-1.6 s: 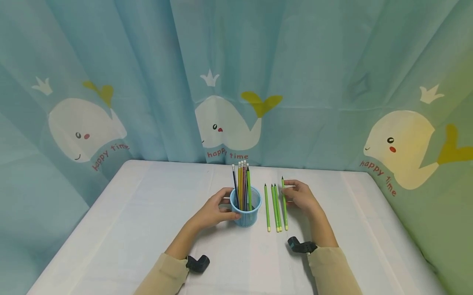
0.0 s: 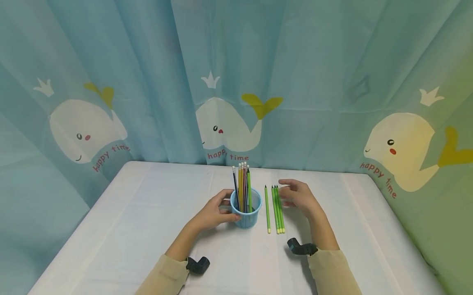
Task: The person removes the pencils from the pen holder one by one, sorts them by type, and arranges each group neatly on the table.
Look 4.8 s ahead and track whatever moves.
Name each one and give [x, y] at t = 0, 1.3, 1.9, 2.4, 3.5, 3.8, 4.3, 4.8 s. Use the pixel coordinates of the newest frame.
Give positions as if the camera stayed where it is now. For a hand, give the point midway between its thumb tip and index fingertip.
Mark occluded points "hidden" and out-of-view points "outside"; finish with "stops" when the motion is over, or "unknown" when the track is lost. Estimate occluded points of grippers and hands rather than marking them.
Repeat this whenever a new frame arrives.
green pencil: [250, 192] [250, 192] [250, 193] [253, 191] [271, 183] [275, 180] [279, 180] [282, 181]
right hand: [280, 186] [256, 178] [248, 183] [255, 180] [278, 171] [281, 169] [283, 169] [285, 168]

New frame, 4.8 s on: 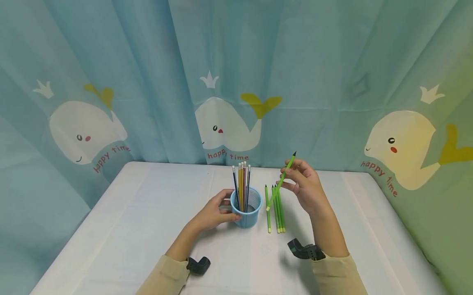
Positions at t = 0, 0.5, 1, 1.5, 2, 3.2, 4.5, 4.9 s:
green pencil: [282, 180] [286, 180] [291, 181] [291, 188] [290, 197] [283, 209] stops
left hand: [239, 205] [239, 205] [239, 205] [239, 205] [239, 205] [239, 205] [230, 190] [232, 186]
right hand: [285, 168] [289, 167] [294, 168] [291, 175] [290, 181] [286, 190] [245, 206] [245, 206]

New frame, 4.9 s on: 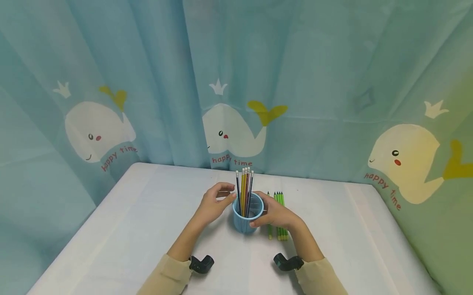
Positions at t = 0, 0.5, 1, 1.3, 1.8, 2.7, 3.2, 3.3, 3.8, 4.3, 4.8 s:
dark blue striped pencil: [239, 194] [239, 194] [235, 194] [233, 191] [225, 184] [213, 174] [207, 181] [205, 183] [202, 190] [198, 199] [196, 205]
left hand: [235, 190] [240, 192] [236, 191] [234, 186] [223, 179] [212, 169] [208, 172] [207, 173] [204, 180] [201, 189] [200, 195]

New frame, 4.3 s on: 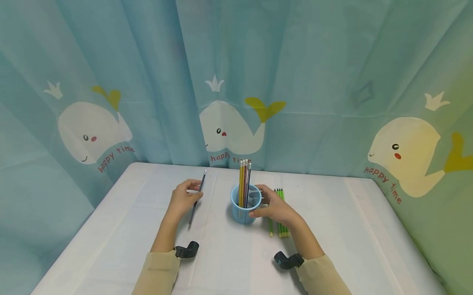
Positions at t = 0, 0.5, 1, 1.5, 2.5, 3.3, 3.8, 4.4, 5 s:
yellow striped pencil: [241, 184] [241, 184] [241, 184] [241, 184] [240, 185] [238, 184] [233, 181] [227, 178] [219, 177]
left hand: [200, 188] [199, 194] [199, 197] [204, 192] [243, 194] [240, 189] [235, 184] [228, 179] [221, 177]

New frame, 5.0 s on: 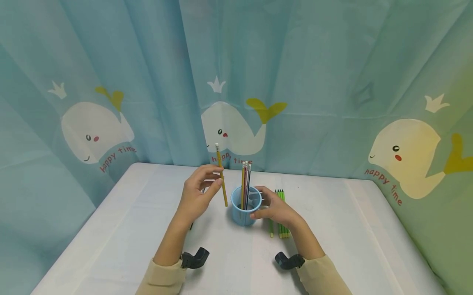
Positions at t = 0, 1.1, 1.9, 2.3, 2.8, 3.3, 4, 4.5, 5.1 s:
yellow striped pencil: [222, 175] [199, 182] [194, 193] [192, 199] [192, 204] stops
left hand: [222, 177] [200, 173] [197, 182] [195, 186] [195, 193] [196, 194] [203, 184] [222, 182] [243, 196]

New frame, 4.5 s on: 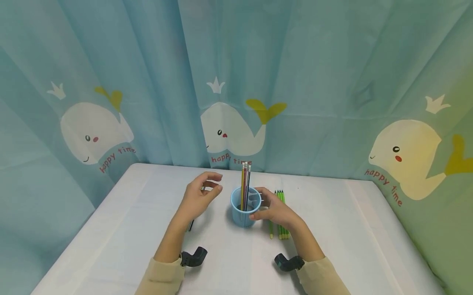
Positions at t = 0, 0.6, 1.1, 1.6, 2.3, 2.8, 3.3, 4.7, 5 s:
yellow striped pencil: [242, 186] [242, 186] [243, 186] [240, 186] [238, 184] [234, 180] [228, 175] [196, 175] [191, 178]
left hand: [221, 183] [242, 197] [245, 196] [243, 194] [241, 189] [237, 185] [230, 180] [194, 166] [189, 169]

